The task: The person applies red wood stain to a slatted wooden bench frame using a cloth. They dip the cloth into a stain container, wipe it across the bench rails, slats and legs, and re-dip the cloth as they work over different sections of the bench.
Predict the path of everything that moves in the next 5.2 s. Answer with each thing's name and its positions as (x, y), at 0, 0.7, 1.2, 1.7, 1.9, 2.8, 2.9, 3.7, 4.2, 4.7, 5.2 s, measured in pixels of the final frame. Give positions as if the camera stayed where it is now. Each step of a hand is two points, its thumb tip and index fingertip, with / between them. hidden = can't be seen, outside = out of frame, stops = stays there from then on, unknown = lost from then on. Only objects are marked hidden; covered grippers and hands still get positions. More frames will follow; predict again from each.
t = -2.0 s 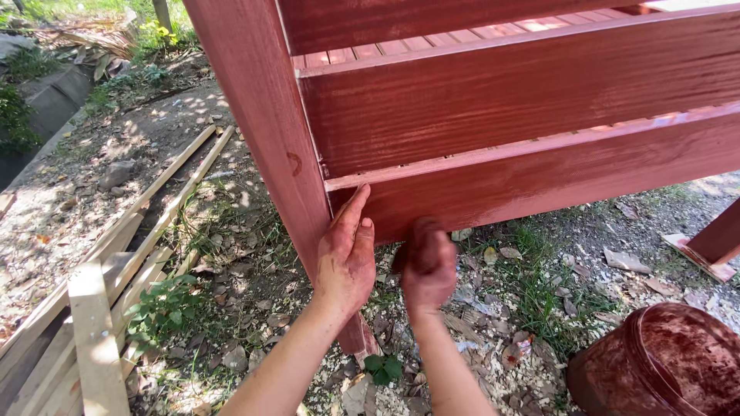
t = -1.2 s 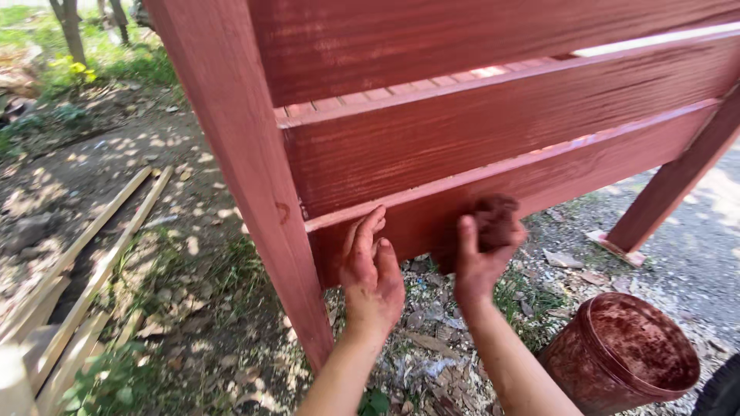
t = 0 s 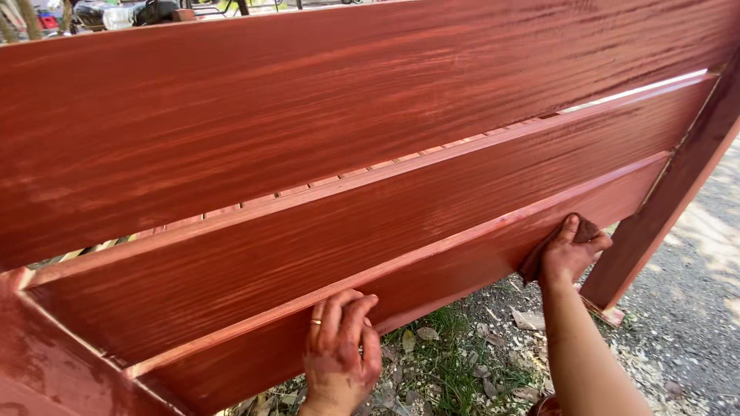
red-stained cloth: (567, 240) (310, 356) (539, 240) (649, 205) (573, 224) (631, 218) (633, 205) (564, 250) (597, 257) (495, 286) (588, 237)
left hand: (359, 324)/(365, 303) (269, 357)/(279, 332) (465, 319)/(470, 292) (508, 296)/(513, 272) (508, 285)/(515, 266) (522, 277)/(528, 262) (527, 283)/(533, 268) (542, 286)/(546, 265) (520, 292)/(524, 273) (477, 297)/(479, 278) (444, 314)/(445, 286)
right hand: (571, 210)/(596, 225) (298, 359)/(301, 343) (523, 237)/(559, 226) (639, 185)/(675, 178) (550, 229)/(577, 227) (633, 196)/(657, 197) (643, 185)/(658, 185) (561, 243)/(592, 237) (622, 215)/(632, 219) (492, 279)/(513, 272) (582, 225)/(606, 220)

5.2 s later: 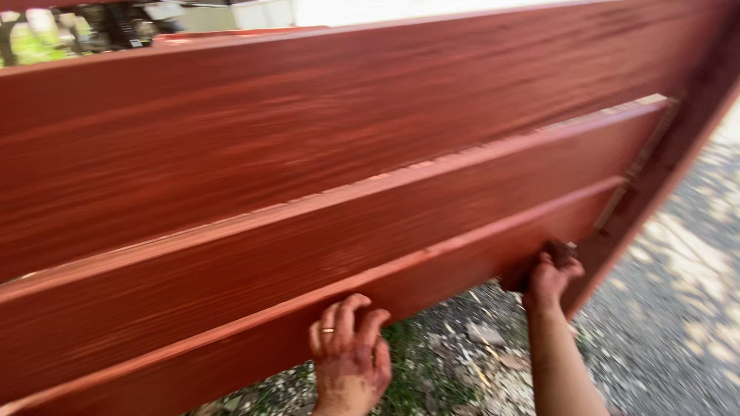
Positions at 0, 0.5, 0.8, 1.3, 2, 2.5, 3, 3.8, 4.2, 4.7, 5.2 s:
red-stained cloth: (546, 259) (315, 319) (179, 368) (9, 318) outside hidden outside (92, 386) outside outside outside
left hand: (375, 340)/(379, 310) (222, 367)/(230, 331) outside/(112, 383) outside outside outside outside outside/(16, 365) outside/(67, 376) outside/(39, 405) outside
right hand: (540, 246)/(565, 242) (297, 325)/(328, 309) (125, 413)/(159, 366) (15, 340)/(22, 282) outside unknown

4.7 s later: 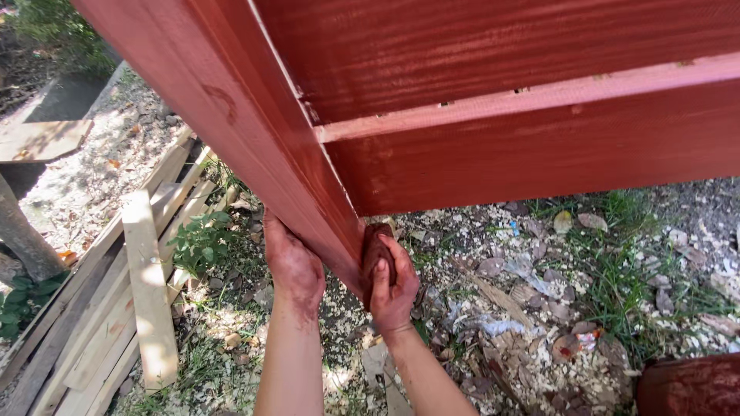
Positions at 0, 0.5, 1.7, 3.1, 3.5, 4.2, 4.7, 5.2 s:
red-stained cloth: (376, 257) (372, 256) (386, 320) (381, 259) (392, 276) (368, 182) hidden (239, 20)
left hand: (268, 208)/(283, 182) (282, 228)/(292, 212) (289, 228)/(304, 209) (280, 243)/(296, 219) (284, 241)/(298, 220) (315, 185)/(304, 169) outside outside
right hand: (380, 252)/(383, 232) (371, 240)/(376, 223) (398, 294)/(394, 294) (387, 252)/(391, 237) (394, 266)/(398, 259) (367, 156)/(370, 135) unknown

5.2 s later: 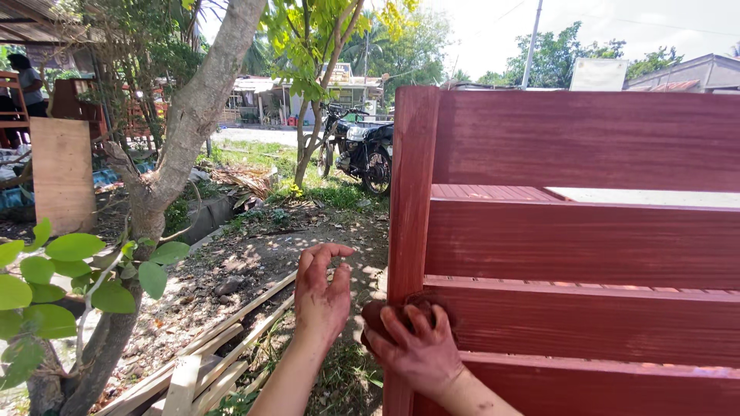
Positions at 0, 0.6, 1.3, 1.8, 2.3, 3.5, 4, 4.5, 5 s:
red-stained cloth: (399, 318) (406, 54) (388, 271) (422, 170) outside outside outside outside outside
left hand: (340, 267)/(345, 254) (330, 232)/(331, 217) (332, 254)/(333, 240) (332, 282)/(333, 270) (321, 412)/(322, 399) outside/(357, 415) outside outside outside
right hand: (373, 340)/(366, 320) (388, 95)/(385, 63) (394, 301)/(375, 272) (419, 199)/(421, 177) outside outside outside outside outside

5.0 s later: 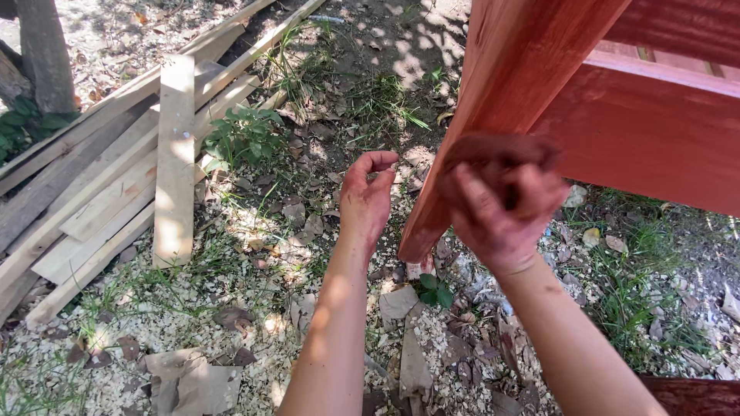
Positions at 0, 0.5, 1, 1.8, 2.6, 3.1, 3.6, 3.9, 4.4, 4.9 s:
red-stained cloth: (495, 168) (409, 258) (425, 248) (489, 234) (421, 259) (437, 256) (568, 160) (493, 129) (423, 233) outside
left hand: (388, 171)/(392, 158) (368, 183)/(372, 169) (395, 188)/(399, 176) (389, 185)/(394, 175) (385, 179)/(392, 172) (388, 185)/(394, 178) (392, 167)/(399, 157) (393, 166)/(401, 156) (379, 161)/(386, 150) (397, 138)/(403, 122)
right hand: (450, 206)/(456, 188) (417, 278)/(400, 265) (431, 270)/(408, 254) (478, 249)/(467, 235) (411, 272)/(419, 248) (440, 259)/(437, 243) (506, 194)/(572, 154) (433, 145)/(528, 121) (404, 239)/(436, 217) outside

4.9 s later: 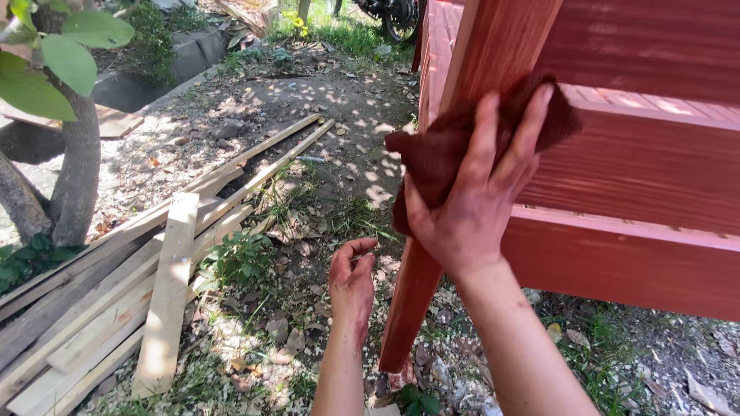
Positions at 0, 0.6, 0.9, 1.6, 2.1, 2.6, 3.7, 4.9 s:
red-stained cloth: (462, 150) outside outside outside (521, 30) outside (473, 262) (427, 300)
left hand: (368, 258)/(372, 246) (384, 28)/(398, 18) outside outside (519, 10)/(483, 20) outside/(492, 9) (467, 265)/(453, 276) (437, 283)/(421, 281)
right hand: (413, 180)/(492, 119) outside outside outside outside outside (335, 226)/(336, 199) (449, 377)/(414, 369)

